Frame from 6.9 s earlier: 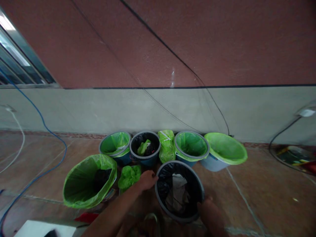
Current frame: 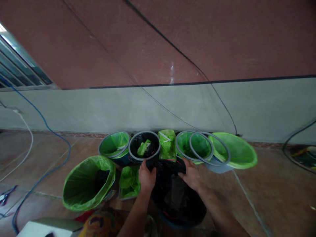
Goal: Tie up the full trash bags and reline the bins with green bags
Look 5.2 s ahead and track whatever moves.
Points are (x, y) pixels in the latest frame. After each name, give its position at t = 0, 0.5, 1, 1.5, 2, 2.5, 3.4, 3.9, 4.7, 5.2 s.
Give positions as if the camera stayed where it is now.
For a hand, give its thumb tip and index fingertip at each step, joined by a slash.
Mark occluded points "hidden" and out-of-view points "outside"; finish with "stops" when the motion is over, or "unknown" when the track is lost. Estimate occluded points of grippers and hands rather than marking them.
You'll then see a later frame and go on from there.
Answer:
black drawstring trash bag: (177, 191) (178, 194) (181, 201) (191, 212) (190, 210) (185, 207) (181, 200) (180, 207) (179, 202) (178, 202)
left hand: (154, 169)/(147, 161) (157, 213)/(158, 207) (166, 216)/(161, 222) (179, 194)/(172, 182) (176, 175)/(175, 179) (175, 186)/(181, 179) (168, 173)/(170, 178) (185, 196)/(189, 193) (182, 184)/(182, 192) (174, 181)/(176, 181)
right hand: (182, 173)/(183, 159) (190, 167)/(188, 168) (197, 162)/(193, 165) (195, 170)/(192, 175) (186, 195)/(178, 174) (179, 171)/(179, 182) unknown

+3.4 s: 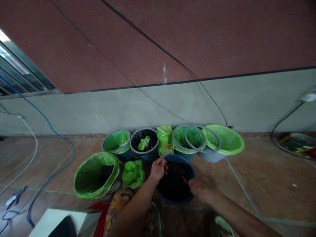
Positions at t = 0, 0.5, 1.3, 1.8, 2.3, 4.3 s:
left hand: (165, 159)/(167, 164) (180, 176)/(183, 174) (177, 167)/(177, 174) (171, 167)/(172, 166) (170, 169)/(174, 167) (169, 168)/(171, 171)

